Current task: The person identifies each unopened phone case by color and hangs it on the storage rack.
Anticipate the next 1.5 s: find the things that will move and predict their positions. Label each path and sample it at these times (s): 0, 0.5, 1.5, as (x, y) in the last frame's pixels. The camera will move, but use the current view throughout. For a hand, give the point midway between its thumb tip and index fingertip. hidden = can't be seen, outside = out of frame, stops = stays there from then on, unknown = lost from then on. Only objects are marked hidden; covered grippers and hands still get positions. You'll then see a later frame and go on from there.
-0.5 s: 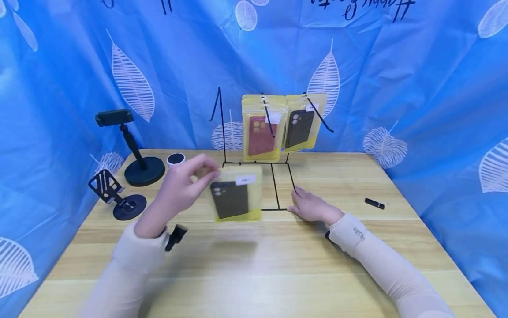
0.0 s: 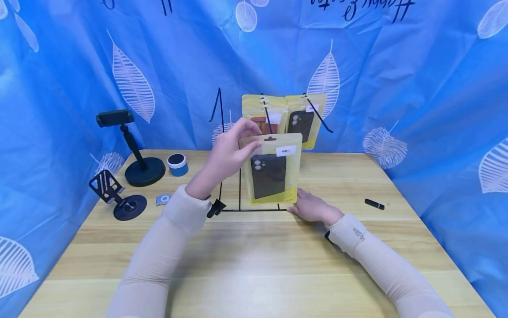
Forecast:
black phone case in yellow packaging: (272, 170) (269, 162) (264, 142)
left hand: (259, 138) (261, 130) (256, 110)

